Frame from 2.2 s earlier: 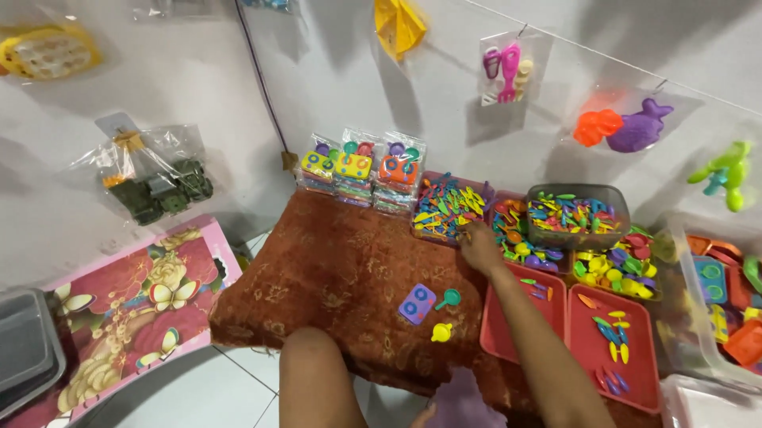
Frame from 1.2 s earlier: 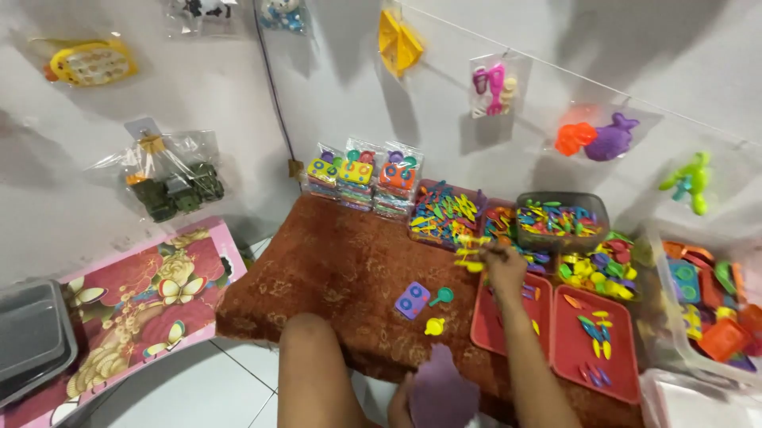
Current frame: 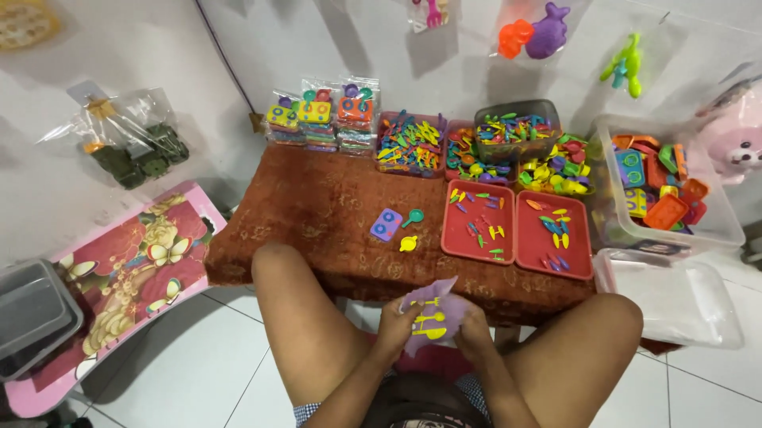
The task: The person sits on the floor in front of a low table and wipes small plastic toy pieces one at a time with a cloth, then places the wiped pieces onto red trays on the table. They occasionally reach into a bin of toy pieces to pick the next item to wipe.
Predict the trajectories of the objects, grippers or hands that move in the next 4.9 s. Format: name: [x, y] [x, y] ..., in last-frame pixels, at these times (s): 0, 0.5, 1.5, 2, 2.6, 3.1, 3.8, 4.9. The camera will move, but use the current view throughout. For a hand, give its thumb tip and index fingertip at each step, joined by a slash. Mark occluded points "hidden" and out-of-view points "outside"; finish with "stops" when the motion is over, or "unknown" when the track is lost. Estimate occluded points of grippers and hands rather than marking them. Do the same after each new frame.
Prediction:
purple and white wiping cloth: [431, 315] [429, 313] [431, 313] [430, 308] [430, 309] [428, 310] [429, 304] [430, 295]
left hand: [418, 309]/[423, 302] [402, 291]/[417, 292] [417, 299]/[420, 297] [423, 304]/[422, 302] stops
right hand: [450, 307]/[444, 300] [443, 300]/[453, 288] [440, 302]/[441, 301] [438, 304]/[440, 306] [438, 303]/[437, 304] [439, 300]/[440, 308] [438, 301]/[439, 298] [436, 304]/[438, 302]

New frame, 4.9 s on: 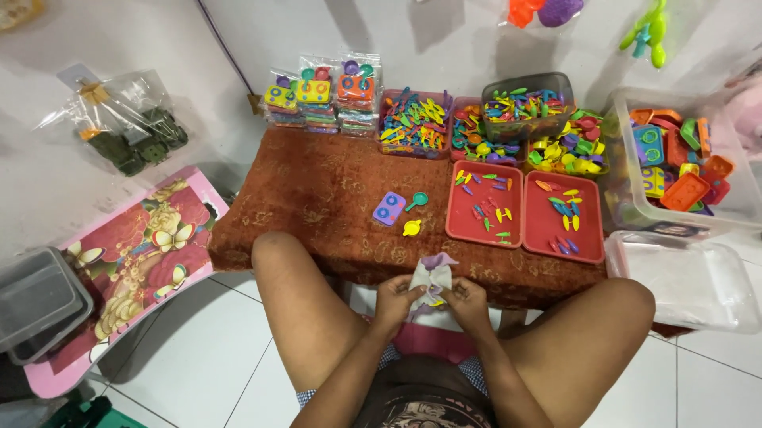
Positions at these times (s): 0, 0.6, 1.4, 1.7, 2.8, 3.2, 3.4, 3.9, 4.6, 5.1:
right hand: [439, 289]/[441, 287] [438, 289]/[440, 284] [437, 290]/[441, 284] [438, 290]/[440, 287] [469, 372]/[467, 352] unknown

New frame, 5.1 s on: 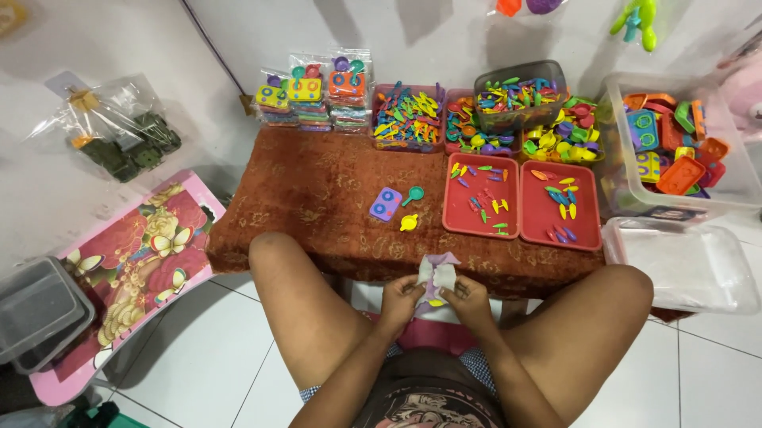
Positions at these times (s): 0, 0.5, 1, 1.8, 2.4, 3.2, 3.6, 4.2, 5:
yellow toy utensil set: [436, 300] [433, 298] [438, 298] [434, 283] [431, 272] [438, 282] [435, 285] [440, 272] [438, 278]

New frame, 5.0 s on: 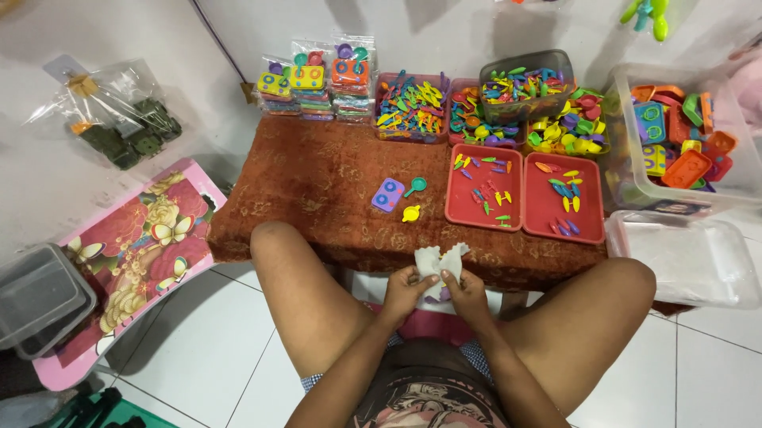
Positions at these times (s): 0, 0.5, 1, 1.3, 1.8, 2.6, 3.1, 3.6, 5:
yellow toy utensil set: [441, 268] [440, 272] [440, 270] hidden hidden [436, 289] [435, 291] [439, 281] [437, 299]
left hand: [436, 281]/[431, 275] [434, 279]/[429, 273] [433, 279]/[428, 272] [435, 282]/[430, 273] [434, 282]/[432, 269] [431, 274]/[427, 273] [428, 273]/[427, 274] [427, 267]/[426, 264] [433, 276]/[426, 267]
right hand: [444, 271]/[445, 285] [445, 273]/[446, 284] [442, 274]/[444, 285] [440, 273]/[443, 285] [443, 274]/[447, 284] [440, 274]/[442, 276] [442, 280]/[443, 278] [448, 272]/[446, 269] [453, 271]/[453, 267]

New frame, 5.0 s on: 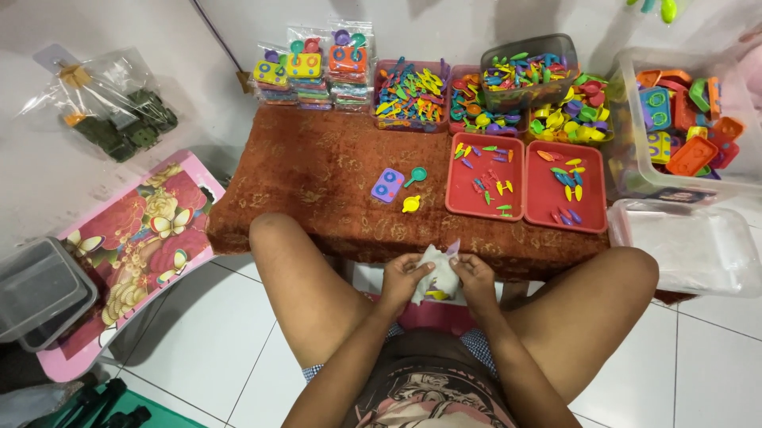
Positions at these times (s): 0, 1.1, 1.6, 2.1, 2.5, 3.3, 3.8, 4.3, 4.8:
purple and white wiping cloth: [437, 271] [434, 271] [436, 268] [440, 266] [440, 268] [432, 267] [417, 249] [427, 255] [431, 260]
yellow toy utensil set: [437, 290] [433, 289] [434, 281] [435, 273] [436, 267] [442, 274] [451, 240] [400, 198] [400, 198]
left hand: [433, 267]/[426, 258] [435, 270]/[426, 262] [434, 267]/[427, 260] [436, 272]/[431, 265] [432, 270]/[430, 262] [417, 256]/[425, 261] [394, 248]/[403, 249] [416, 250]/[418, 248] [413, 267]/[420, 260]
right hand: [453, 262]/[453, 258] [447, 264]/[452, 263] [443, 267]/[454, 259] [447, 264]/[458, 257] [448, 262]/[454, 257] [441, 267]/[442, 262] [461, 233]/[465, 231] [491, 162]/[496, 155] [552, 172]/[555, 174]

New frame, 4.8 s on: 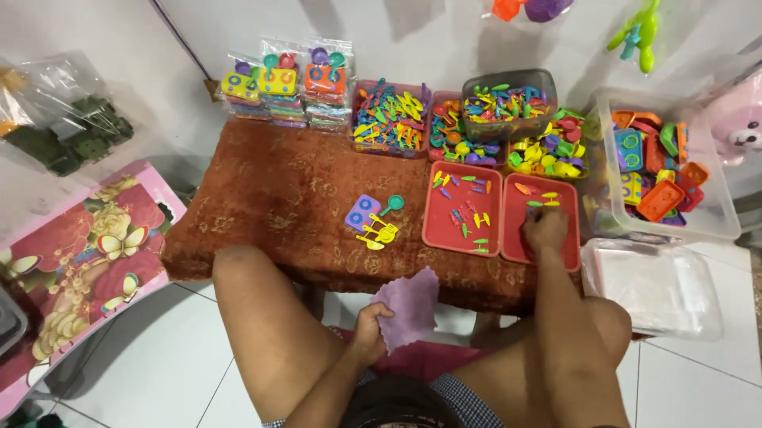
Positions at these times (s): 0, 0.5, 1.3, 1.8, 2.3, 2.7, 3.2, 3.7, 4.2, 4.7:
purple and white wiping cloth: [407, 307] [403, 307] [405, 305] [399, 291] [401, 296] [398, 300] [398, 302] [398, 301] [399, 308] [400, 309]
blue paired toy piece: [541, 218] [537, 217] [528, 212] [392, 314] [395, 317] [401, 308] [400, 307] [401, 301] [398, 300] [398, 311]
left hand: [388, 314]/[396, 306] [386, 308]/[391, 304] [392, 302]/[396, 294] [382, 298]/[395, 299] [389, 297]/[402, 298] [389, 296]/[400, 296] [388, 295]/[399, 295] [388, 295]/[400, 297] [380, 293]/[391, 292] [390, 290]/[397, 289]
right hand: [532, 215]/[534, 217] [530, 214]/[529, 214] [527, 212]/[528, 211] [397, 325]/[393, 317] [401, 325]/[395, 323] [406, 318]/[397, 316] [408, 319]/[398, 316] [407, 319]/[400, 318] [422, 286]/[407, 293] [400, 320]/[402, 318]

